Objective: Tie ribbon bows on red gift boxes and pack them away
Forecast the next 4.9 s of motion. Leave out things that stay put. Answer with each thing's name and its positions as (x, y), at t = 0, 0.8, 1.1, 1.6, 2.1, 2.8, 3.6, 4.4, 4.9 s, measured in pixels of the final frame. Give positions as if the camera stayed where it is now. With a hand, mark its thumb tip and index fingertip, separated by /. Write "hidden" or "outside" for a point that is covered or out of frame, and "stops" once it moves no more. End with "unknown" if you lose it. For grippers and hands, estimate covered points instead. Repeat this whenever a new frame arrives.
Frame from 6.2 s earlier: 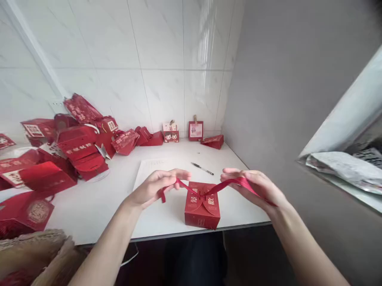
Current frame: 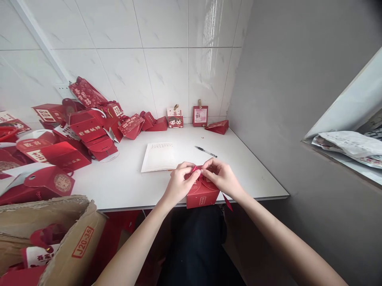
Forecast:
red gift box with gold lettering: (202, 190) (202, 190) (201, 191) (204, 189) (204, 188) (205, 186) (205, 185) (204, 182) (206, 185)
red satin ribbon: (198, 170) (200, 173) (199, 174) (202, 175) (200, 178) (203, 175) (203, 174) (203, 169) (204, 174)
left hand: (199, 170)/(200, 179) (194, 170)/(201, 162) (193, 171)/(201, 181) (188, 170)/(190, 184) (195, 181)/(195, 177) stops
right hand: (201, 169)/(203, 172) (206, 176)/(202, 177) (208, 173)/(205, 178) (222, 170)/(214, 175) (244, 181)/(241, 174) outside outside (206, 176)/(211, 175) (215, 173)/(216, 179)

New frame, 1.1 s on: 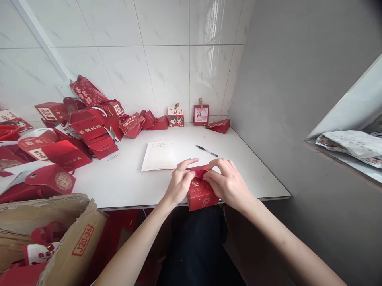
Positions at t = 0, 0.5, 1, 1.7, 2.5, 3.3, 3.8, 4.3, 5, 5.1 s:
red gift box with gold lettering: (202, 191) (205, 189) (204, 188) (205, 186) (206, 185) (205, 182) (206, 185) stops
left hand: (193, 170)/(201, 180) (188, 169)/(190, 183) (195, 181)/(195, 177) stops
right hand: (209, 173)/(205, 178) (223, 170)/(214, 175) (245, 182)/(243, 174) outside outside (206, 175)/(212, 175) (216, 172)/(216, 178) (216, 174)/(218, 176) (215, 172)/(218, 183) (217, 171)/(220, 183)

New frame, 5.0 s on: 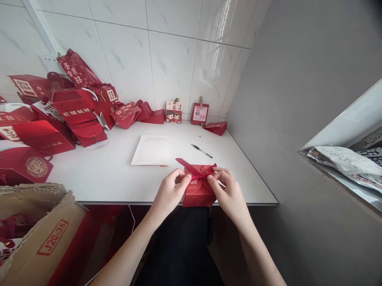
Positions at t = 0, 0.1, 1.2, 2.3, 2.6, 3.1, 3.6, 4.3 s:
red gift box with gold lettering: (199, 187) (200, 186) (201, 186) (194, 188) (193, 185) (193, 187) (194, 192) (194, 194)
left hand: (191, 174)/(186, 185) (191, 174)/(185, 185) (186, 176)/(182, 185) (186, 178)/(182, 166) (183, 169)/(188, 163) (193, 167)/(199, 164) (201, 168)/(201, 165) (194, 181)/(196, 182)
right hand: (211, 174)/(212, 185) (212, 173)/(214, 185) (216, 177)/(223, 189) (213, 196)/(214, 207) (216, 193)/(216, 203) (191, 204)/(191, 223) (197, 206)/(194, 229) (196, 209)/(194, 227)

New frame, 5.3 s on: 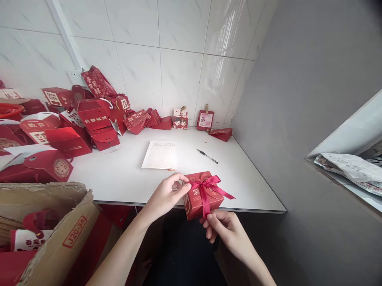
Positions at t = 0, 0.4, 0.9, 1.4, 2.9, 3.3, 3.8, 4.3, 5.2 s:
left hand: (192, 184)/(189, 187) (196, 176)/(191, 182) (195, 175)/(194, 180) (198, 179)/(202, 180) (205, 186)/(202, 189) stops
right hand: (206, 213)/(203, 229) (205, 213)/(202, 229) (208, 213)/(204, 229) (205, 217)/(202, 232) (226, 200)/(229, 217) (227, 202)/(231, 219) (239, 203)/(238, 218) (204, 209)/(201, 227) (197, 219)/(197, 240)

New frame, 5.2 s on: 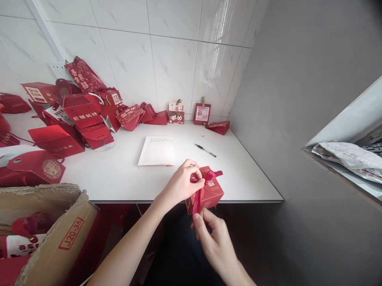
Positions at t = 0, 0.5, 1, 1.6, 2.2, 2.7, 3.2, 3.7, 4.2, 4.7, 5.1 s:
red gift box with gold lettering: (205, 191) (204, 192) (204, 190) (203, 192) (203, 190) (201, 188) (200, 187) (200, 183) stops
left hand: (203, 179)/(200, 184) (203, 181)/(200, 184) (202, 179)/(199, 183) (204, 179)/(200, 183) (190, 171)/(183, 182) (193, 171)/(179, 187) (195, 165)/(179, 173) (192, 168)/(187, 176) (187, 170)/(183, 182) stops
right hand: (197, 214)/(198, 234) (221, 173)/(218, 178) (222, 184)/(228, 199) (238, 180)/(231, 191) (211, 168)/(218, 180) (216, 176)/(218, 184) (212, 175)/(215, 184) (215, 172)/(218, 184) (216, 173)/(219, 184) (218, 173)/(220, 185) (216, 171)/(219, 183)

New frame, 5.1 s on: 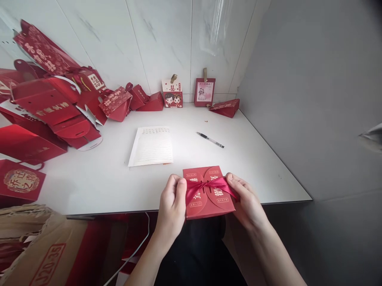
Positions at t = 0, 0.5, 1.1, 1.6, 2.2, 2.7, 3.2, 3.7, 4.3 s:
red gift box with gold lettering: (208, 192) (207, 197) (213, 200) (216, 193) (215, 195) (207, 199) (207, 199) (205, 198) (207, 203)
red satin ribbon: (206, 184) (206, 187) (213, 187) (214, 184) (212, 185) (207, 186) (206, 186) (206, 189) (207, 189)
left hand: (183, 178)/(183, 193) (187, 179)/(180, 193) (206, 180)/(207, 187) (205, 185)/(205, 189) (206, 185)/(205, 190) (205, 187)/(202, 191) (201, 185)/(202, 192) (202, 187)/(201, 193) (204, 187)/(202, 191)
right hand: (226, 175)/(229, 189) (178, 237)/(177, 216) (204, 222)/(193, 226) (202, 225)/(194, 228) (204, 227)/(196, 232) (254, 193)/(241, 181) (231, 201)/(240, 218) (233, 210)/(240, 211) (189, 237)/(186, 243)

